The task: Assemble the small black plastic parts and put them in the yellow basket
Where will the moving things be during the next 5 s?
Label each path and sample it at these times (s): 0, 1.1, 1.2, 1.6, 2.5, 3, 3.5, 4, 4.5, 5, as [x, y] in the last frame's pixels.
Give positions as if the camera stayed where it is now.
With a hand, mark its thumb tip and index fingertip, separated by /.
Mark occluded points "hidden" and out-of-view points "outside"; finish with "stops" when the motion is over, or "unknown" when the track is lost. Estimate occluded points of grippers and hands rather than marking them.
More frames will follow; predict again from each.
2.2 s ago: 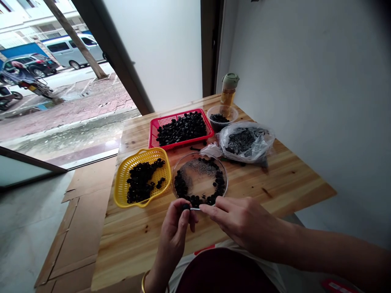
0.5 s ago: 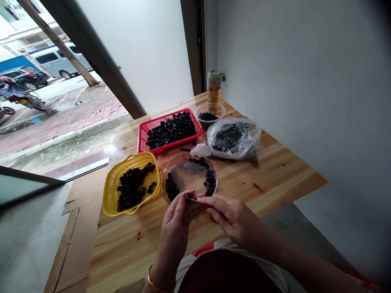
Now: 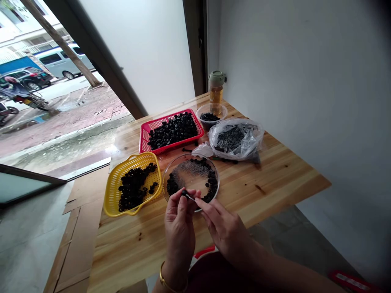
small red-handled knife: [194, 199] [213, 196] [224, 188] [235, 173] [242, 177] stops
small black plastic cap: [185, 194] [180, 190] [179, 189] [179, 190] [198, 187] [208, 174] [212, 178] [211, 186] [205, 195] [201, 199]
small black plastic ring: hidden hidden [181, 201] [180, 215] hidden hidden hidden hidden hidden [184, 205]
left hand: [186, 197]/[185, 192] [179, 188]/[179, 187] [178, 188]/[177, 187] [178, 192]/[179, 186] [188, 185]/[190, 182] [178, 182]/[183, 184] [185, 178]/[186, 182] [202, 178]/[199, 183] [201, 192]/[199, 194] [195, 198]/[194, 200]
right hand: [206, 214]/[194, 200] [218, 201]/[208, 192] [228, 193]/[221, 186] [233, 172]/[231, 173] [197, 190]/[194, 188] [209, 178]/[208, 175] [214, 181]/[211, 178] [212, 190]/[209, 185] [203, 200]/[203, 193] [200, 204]/[200, 199]

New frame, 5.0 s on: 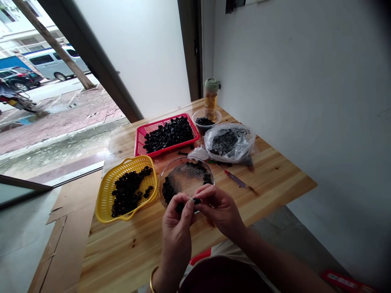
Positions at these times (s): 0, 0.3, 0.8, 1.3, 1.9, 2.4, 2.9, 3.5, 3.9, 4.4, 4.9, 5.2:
small black plastic cap: [197, 201] [196, 205] [194, 209] [195, 204] [201, 200] [200, 201] [200, 198] [191, 206] [190, 206] [185, 211] stops
small black plastic ring: [180, 208] [179, 211] [178, 215] [180, 203] [189, 204] [186, 205] [184, 208] [185, 208] [182, 208] stops
left hand: [191, 200]/[190, 202] [191, 204]/[190, 206] [190, 208]/[191, 215] [179, 198]/[187, 188] [189, 208]/[189, 194] [185, 210]/[185, 201] [187, 211]/[188, 202] [185, 211]/[186, 203] [181, 212]/[181, 204] [183, 215]/[183, 207] stops
right hand: [196, 206]/[196, 201] [194, 211]/[197, 207] [197, 213]/[195, 207] [197, 201]/[196, 196] [202, 202]/[201, 198] [201, 206]/[202, 199] [202, 200]/[200, 195] [193, 207]/[189, 205] [191, 210]/[186, 205] [188, 215]/[182, 210] [186, 215]/[180, 210] [186, 212]/[182, 207]

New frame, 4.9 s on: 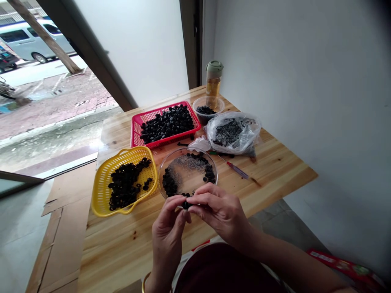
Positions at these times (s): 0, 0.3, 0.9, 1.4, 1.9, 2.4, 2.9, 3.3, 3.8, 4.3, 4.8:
small black plastic cap: [187, 205] [187, 204] [186, 206] [187, 206] [187, 209] [196, 215] [195, 214] [212, 216] hidden hidden hidden
small black plastic ring: [185, 205] [185, 204] [185, 206] [186, 207] [186, 210] [194, 216] [193, 215] [211, 217] hidden hidden hidden
left hand: [185, 210]/[184, 202] [187, 208]/[187, 200] [185, 208]/[186, 201] [185, 211]/[184, 201] [185, 213]/[185, 205] [192, 216]/[196, 209] [194, 218]/[198, 210] [210, 220]/[218, 213] [169, 137]/[163, 131] [178, 189]/[182, 186] [169, 227]/[177, 223]
right hand: [191, 210]/[185, 204] [191, 206]/[187, 201] [189, 207]/[187, 203] [191, 209]/[187, 204] [190, 213]/[186, 210] [195, 221]/[194, 211] [197, 216]/[196, 218] [219, 228]/[208, 218] [257, 204]/[243, 198] [261, 215]/[252, 214] [197, 190]/[192, 193]

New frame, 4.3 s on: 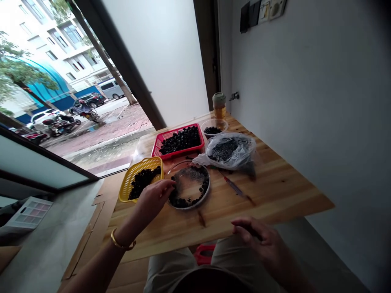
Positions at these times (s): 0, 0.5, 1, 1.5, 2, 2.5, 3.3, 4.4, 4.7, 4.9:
small black plastic cap: hidden hidden hidden [195, 165] [194, 174] [185, 184] [191, 175] [194, 178] [187, 181] [185, 183]
left hand: [172, 188]/[176, 187] [160, 216]/[166, 215] [172, 203]/[178, 202] [183, 181]/[186, 184] [187, 183]/[188, 186] [180, 184]/[181, 187] [176, 196]/[178, 200] [147, 177]/[150, 178] [157, 184]/[158, 185] [154, 180]/[157, 180]
right hand: [235, 225]/[229, 224] [191, 196]/[187, 197] [191, 181]/[190, 180] [194, 165]/[196, 166] [192, 174]/[194, 175] [183, 184]/[186, 184] [188, 175]/[192, 175] [191, 179]/[195, 179] [186, 180]/[190, 180] [182, 182]/[185, 183]

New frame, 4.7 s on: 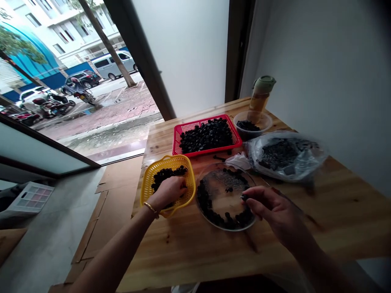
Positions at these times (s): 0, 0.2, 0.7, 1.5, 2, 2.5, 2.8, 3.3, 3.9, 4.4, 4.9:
small black plastic cap: [244, 198] [241, 201] [232, 211] [240, 211] [229, 215] [225, 218] [223, 221] [237, 239] [237, 238] hidden hidden
small black plastic ring: hidden hidden [224, 214] [226, 213] [225, 214] [222, 218] [220, 220] [235, 238] [235, 238] hidden hidden
left hand: [183, 188]/[184, 190] [184, 186]/[187, 186] [228, 217]/[224, 211] [229, 217]/[228, 208] [222, 218]/[222, 208] [222, 223]/[222, 213] [221, 225]/[222, 217] [233, 241]/[239, 233] [234, 240]/[242, 228] [212, 218]/[216, 205] [208, 209]/[213, 205]
right hand: [245, 199]/[243, 195] [241, 201]/[238, 199] [234, 213]/[228, 208] [242, 213]/[237, 206] [239, 218]/[231, 212] [232, 223]/[224, 217] [229, 226]/[221, 221] [241, 254]/[230, 220] [238, 247]/[237, 235] [225, 171]/[228, 169] [220, 192]/[217, 194]

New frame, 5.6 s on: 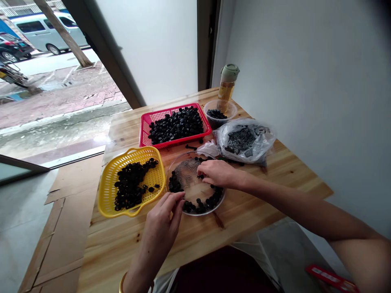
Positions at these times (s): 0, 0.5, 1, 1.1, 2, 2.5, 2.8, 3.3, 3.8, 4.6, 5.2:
small black plastic cap: [201, 177] [207, 170] [224, 175] [224, 171] [225, 174] [226, 177] [221, 178] [217, 179] [216, 183] [210, 181] [200, 195]
left hand: [181, 200]/[187, 196] [186, 185]/[190, 186] [190, 180]/[190, 185] [189, 181]/[190, 185] [184, 177]/[187, 178] [190, 177]/[191, 182] [189, 174]/[192, 176] [191, 176]/[194, 178] [213, 183]/[211, 184] [147, 190]/[147, 191] [178, 199]/[180, 194]
right hand: [204, 179]/[200, 176] [208, 173]/[205, 172] [225, 178]/[221, 170] [225, 176]/[218, 168] [229, 173]/[224, 173] [229, 176]/[223, 176] [224, 180]/[220, 175] [219, 181]/[216, 177] [218, 185]/[214, 180] [209, 184]/[207, 179] [201, 199]/[195, 194]

